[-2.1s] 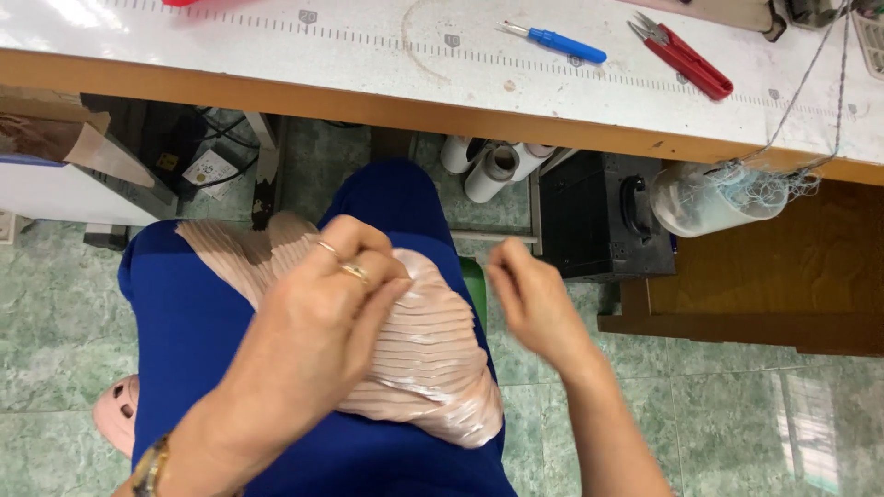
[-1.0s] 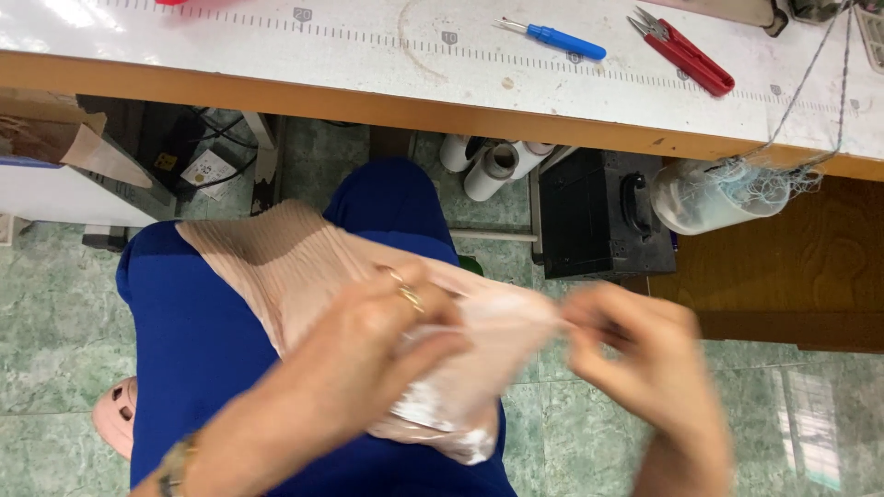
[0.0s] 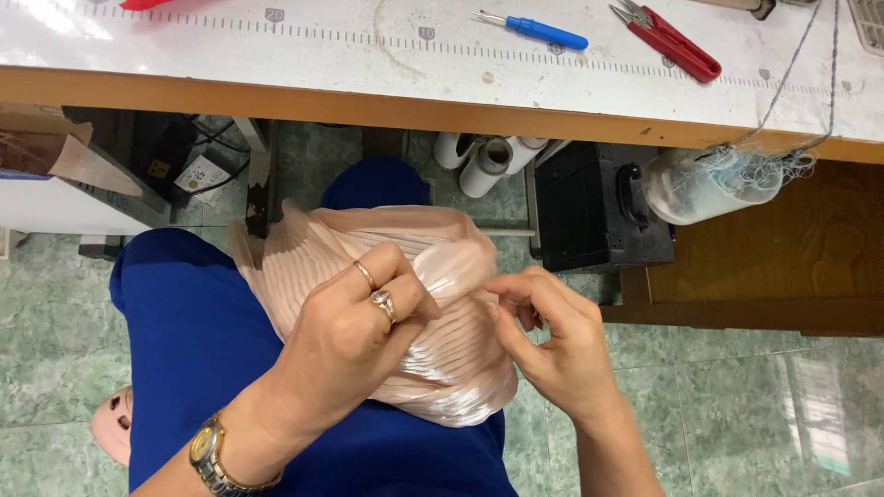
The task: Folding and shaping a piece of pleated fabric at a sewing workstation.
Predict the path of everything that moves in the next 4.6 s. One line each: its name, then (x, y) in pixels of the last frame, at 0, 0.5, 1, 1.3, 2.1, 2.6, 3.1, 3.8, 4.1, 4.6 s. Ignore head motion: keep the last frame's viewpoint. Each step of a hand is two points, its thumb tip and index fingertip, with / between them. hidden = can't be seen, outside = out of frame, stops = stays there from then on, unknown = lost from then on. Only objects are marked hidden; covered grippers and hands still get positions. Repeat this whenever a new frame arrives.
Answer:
pale pink pleated fabric: (394, 304) (389, 304) (396, 297) (401, 308) (286, 375) (350, 313) (331, 314) stops
left hand: (424, 290)/(418, 316) (430, 297)/(418, 322) (441, 306)/(446, 287) (420, 321)/(421, 312) (215, 330)/(217, 303) (326, 279)/(322, 293) (338, 294)/(344, 307) (342, 276)/(288, 335) (330, 271)/(271, 329) (337, 275)/(293, 334)
right hand: (489, 305)/(484, 293) (453, 304)/(451, 307) (506, 271)/(501, 284) (509, 249)/(512, 260) (623, 406)/(645, 420) (403, 292)/(388, 277) (371, 293)/(366, 301) (351, 299)/(350, 298) (395, 286)/(387, 285) (357, 298)/(352, 297)

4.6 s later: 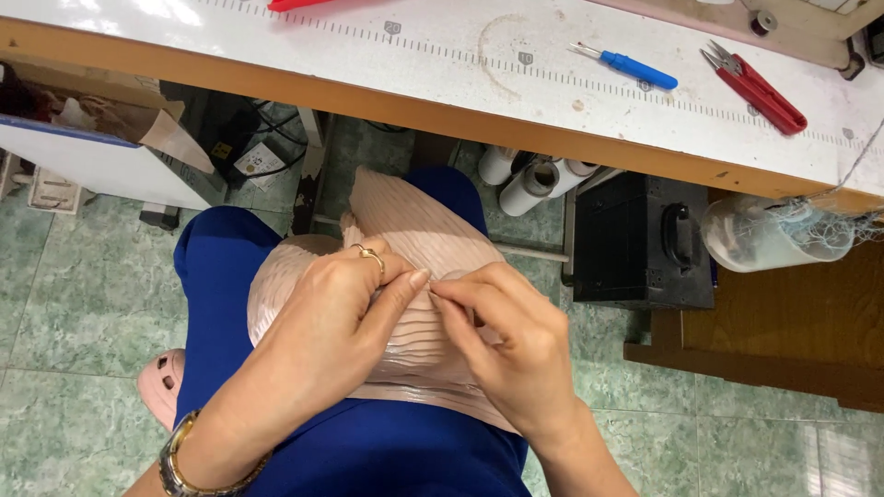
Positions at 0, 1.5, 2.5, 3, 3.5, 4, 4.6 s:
pale pink pleated fabric: (407, 304) (415, 309) (413, 308) (407, 301) (420, 305) (428, 304) (434, 299)
left hand: (420, 271)/(375, 321) (433, 299)/(433, 306) (406, 296)/(412, 296) (410, 297)/(404, 316) (411, 305)/(402, 322) (435, 309)/(433, 295) (422, 293)/(401, 301)
right hand: (440, 296)/(437, 294) (470, 304)/(472, 313) (472, 301)/(471, 310) (433, 307)/(425, 301) (535, 271)/(529, 286) (489, 300)/(493, 307) (505, 285)/(501, 283)

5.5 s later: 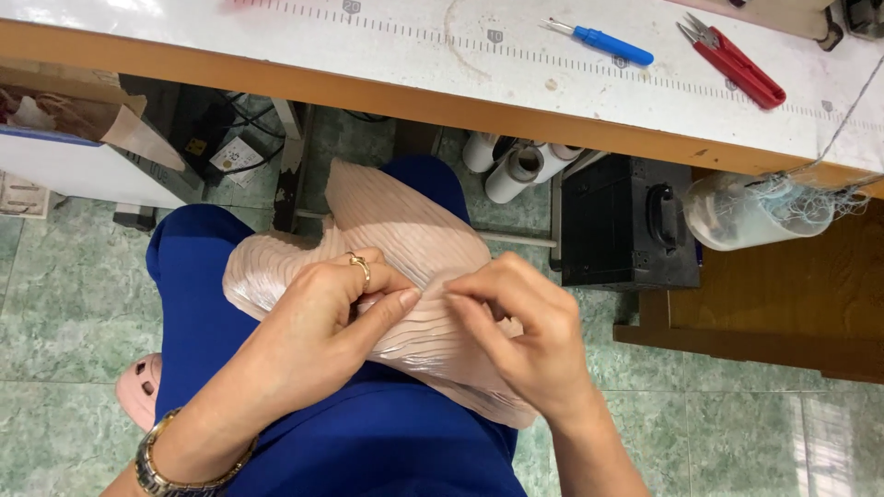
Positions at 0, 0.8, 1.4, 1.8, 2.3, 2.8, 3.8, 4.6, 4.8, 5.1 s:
pale pink pleated fabric: (407, 293) (414, 295) (422, 288) (422, 291) (423, 292) (423, 296) (407, 288) (426, 293) stops
left hand: (415, 293)/(418, 321) (419, 308)/(420, 318) (420, 303)/(407, 323) (412, 293)/(404, 312) (414, 315)/(407, 294) (399, 304)/(397, 300) (416, 300)/(404, 320) (433, 306)/(435, 311) (438, 303)/(417, 320) (427, 312)/(404, 327)
right hand: (449, 298)/(447, 290) (512, 282)/(511, 292) (465, 310)/(461, 323) (468, 306)/(469, 295) (474, 312)/(478, 320) (460, 325)/(464, 306) (442, 306)/(437, 311) (490, 305)/(490, 310) (501, 295)/(501, 301) (523, 278)/(523, 285)

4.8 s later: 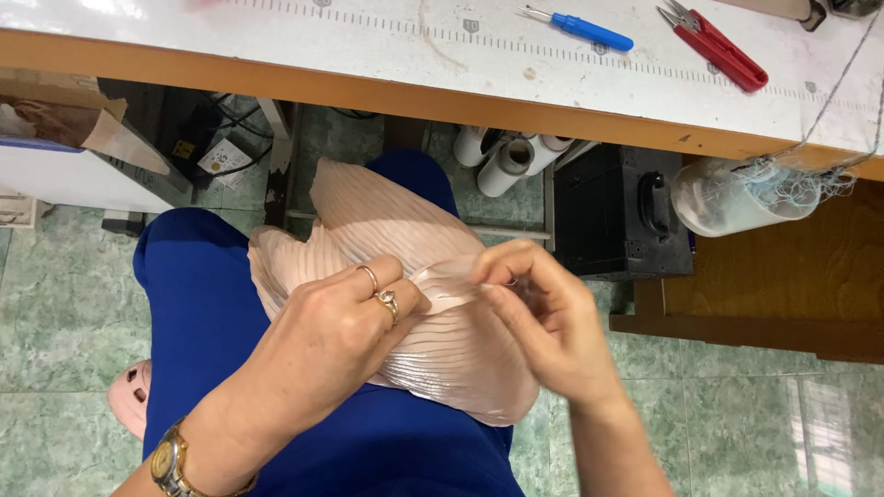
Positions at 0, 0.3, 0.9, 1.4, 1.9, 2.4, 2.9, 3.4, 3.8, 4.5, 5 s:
left hand: (422, 299)/(401, 318) (411, 309)/(388, 325) (395, 301)/(387, 312) (387, 297)/(382, 313) (389, 294)/(379, 311) (375, 292)/(366, 312) (410, 306)/(410, 306) (427, 291)/(442, 311) (428, 285)/(442, 316) (406, 282)/(396, 313) (437, 299)/(430, 312)
right hand: (485, 290)/(486, 295) (512, 271)/(512, 279) (468, 308)/(480, 283) (499, 272)/(496, 278) (453, 299)/(457, 283) (504, 282)/(501, 288) (482, 296)/(481, 305) (459, 303)/(455, 296) (452, 294)/(449, 291) (505, 291)/(499, 290) (483, 305)/(476, 317)

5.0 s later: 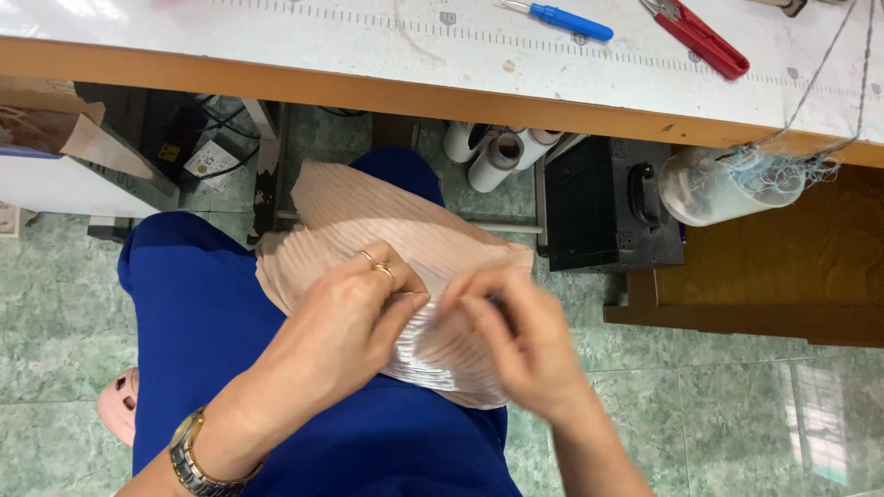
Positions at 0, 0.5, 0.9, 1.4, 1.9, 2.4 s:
left hand: (421, 296)/(415, 309) (413, 288)/(405, 319) (431, 309)/(418, 305) (407, 308)/(423, 319) (430, 312)/(415, 322) (421, 310)/(415, 320)
right hand: (467, 300)/(461, 313) (502, 284)/(499, 282) (485, 297)/(479, 297) (477, 310)/(472, 304) (461, 307)/(451, 301) (464, 311)/(456, 301)

